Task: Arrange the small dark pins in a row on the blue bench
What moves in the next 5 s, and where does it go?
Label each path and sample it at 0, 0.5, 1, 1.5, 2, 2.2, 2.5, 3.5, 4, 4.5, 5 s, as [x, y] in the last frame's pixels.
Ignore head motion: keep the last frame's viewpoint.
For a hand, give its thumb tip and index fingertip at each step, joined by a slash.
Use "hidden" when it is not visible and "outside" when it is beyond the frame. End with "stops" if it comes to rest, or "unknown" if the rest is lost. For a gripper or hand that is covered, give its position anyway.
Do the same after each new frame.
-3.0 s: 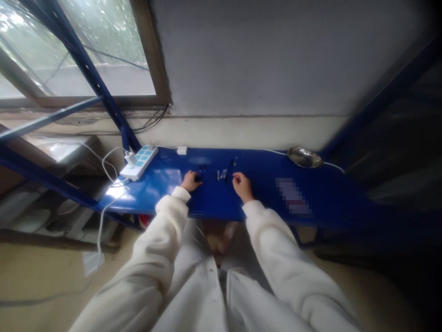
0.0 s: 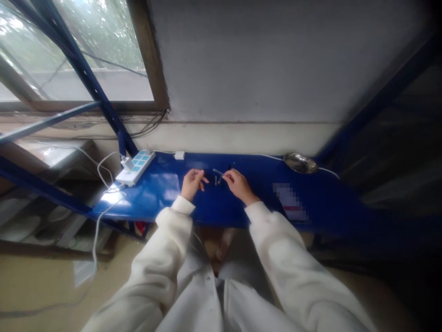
small dark pin: [205, 172] [205, 171] [206, 170] [208, 173] [211, 174] [208, 172] [194, 168] [192, 174] stops
left hand: [205, 171]/[202, 175] [202, 166]/[200, 171] [203, 166]/[200, 170] [205, 165]/[202, 171] [212, 168]/[209, 173] [213, 173]/[212, 175] [200, 171]/[199, 174] [195, 178]/[192, 177] [206, 181]/[203, 177] [220, 186]/[224, 184] [207, 180]/[205, 180]
right hand: [226, 177]/[225, 178] [222, 178]/[221, 180] [221, 178]/[221, 180] [221, 177]/[219, 179] [218, 177]/[217, 178] [216, 177]/[215, 178] [221, 175]/[217, 172] [232, 182]/[229, 180] [232, 182]/[229, 180] [232, 182]/[228, 178] [221, 183]/[218, 180]

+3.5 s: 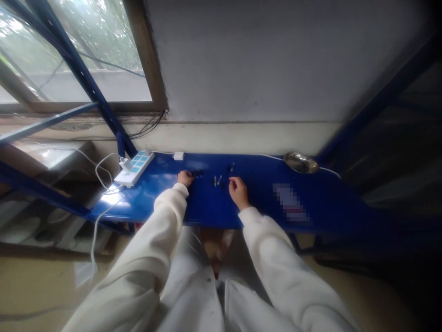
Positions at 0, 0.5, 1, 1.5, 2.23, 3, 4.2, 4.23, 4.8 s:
small dark pin: [213, 184] [213, 184] [218, 185] [205, 184] [206, 185] [209, 183] [211, 185] [211, 185] [213, 174]
left hand: [194, 179]/[192, 177] [205, 182]/[202, 178] [220, 186]/[223, 184] [206, 181]/[204, 181] [207, 182]/[204, 181] [207, 182]/[204, 181] [208, 183]/[207, 182] [208, 183]/[207, 182] [200, 180]/[202, 181]
right hand: [232, 182]/[229, 180] [232, 183]/[229, 180] [231, 182]/[228, 179] [221, 183]/[217, 181] [229, 184]/[227, 181] [221, 184]/[219, 184] [216, 184]/[214, 185] [216, 185]/[214, 185] [212, 177]/[213, 176]

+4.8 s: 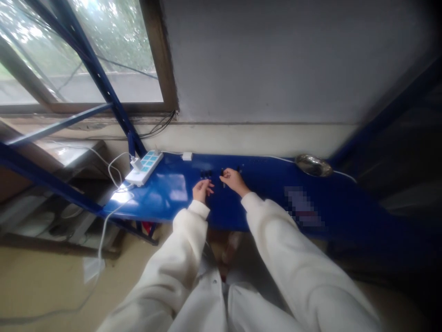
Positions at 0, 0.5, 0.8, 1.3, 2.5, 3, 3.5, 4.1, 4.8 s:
left hand: [209, 181]/[211, 181] [206, 183]/[209, 184] [206, 183]/[209, 185] [205, 184]/[209, 185] [219, 186]/[214, 179] [216, 183]/[212, 180] [211, 185]/[212, 178] stops
right hand: [221, 178]/[222, 177] [216, 177]/[217, 177] [215, 178]/[216, 177] [216, 178]/[216, 177] [227, 186]/[227, 187] [230, 187]/[231, 188] [226, 188]/[226, 190] stops

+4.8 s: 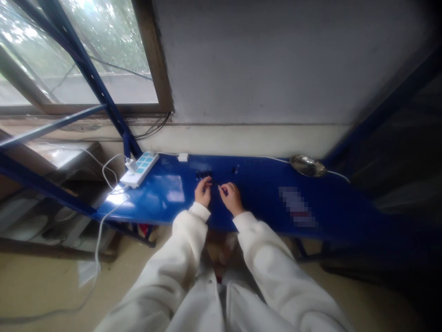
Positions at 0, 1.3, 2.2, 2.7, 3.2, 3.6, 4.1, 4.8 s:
small dark pin: [209, 183] [217, 186] [216, 174] stops
small dark pin: [233, 172] [233, 172] [233, 172] [233, 172] [235, 171] [232, 172] [217, 180] [216, 186]
right hand: [221, 188]/[221, 190] [220, 189]/[221, 191] [215, 178]/[215, 179] [217, 179]/[218, 177] [236, 176]/[240, 173] [231, 173]/[233, 173] [220, 183]/[220, 183] [221, 185]/[221, 185]

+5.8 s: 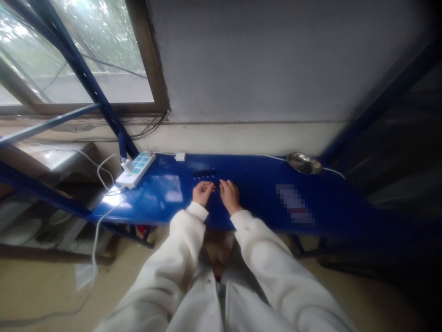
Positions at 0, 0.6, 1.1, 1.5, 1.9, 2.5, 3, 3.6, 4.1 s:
small dark pin: [216, 186] [218, 184] [220, 173] stops
left hand: [214, 184]/[212, 184] [216, 187]/[213, 183] [215, 184]/[213, 186] [215, 184]/[213, 186] [213, 183]/[212, 186] [203, 181]/[204, 184] stops
right hand: [222, 185]/[220, 180] [220, 185]/[218, 181] [219, 176]/[221, 177] [218, 177]/[219, 177] [225, 176]/[226, 172] [232, 184]/[230, 183] [232, 185]/[230, 184] [232, 185]/[229, 184] [257, 179]/[272, 173]

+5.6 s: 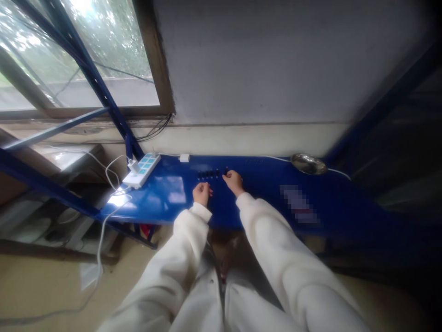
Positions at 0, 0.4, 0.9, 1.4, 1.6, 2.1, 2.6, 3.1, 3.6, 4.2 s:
small dark pin: [224, 172] [225, 174] [226, 167] [230, 159] [229, 158] [227, 160] [225, 162] [217, 165] [221, 168] [226, 166]
left hand: [208, 182]/[210, 186] [221, 177]/[219, 166] [221, 167]/[221, 163] [224, 159]/[224, 159] [223, 155]/[222, 164] [221, 153]/[218, 169] unknown
right hand: [224, 176]/[226, 177] [228, 177]/[228, 176] [231, 165]/[230, 168] [237, 156]/[235, 168] [237, 155]/[235, 168] [234, 159]/[233, 169] [231, 163]/[230, 168] [236, 164]/[235, 163] [222, 174]/[222, 174] [226, 166]/[227, 165]

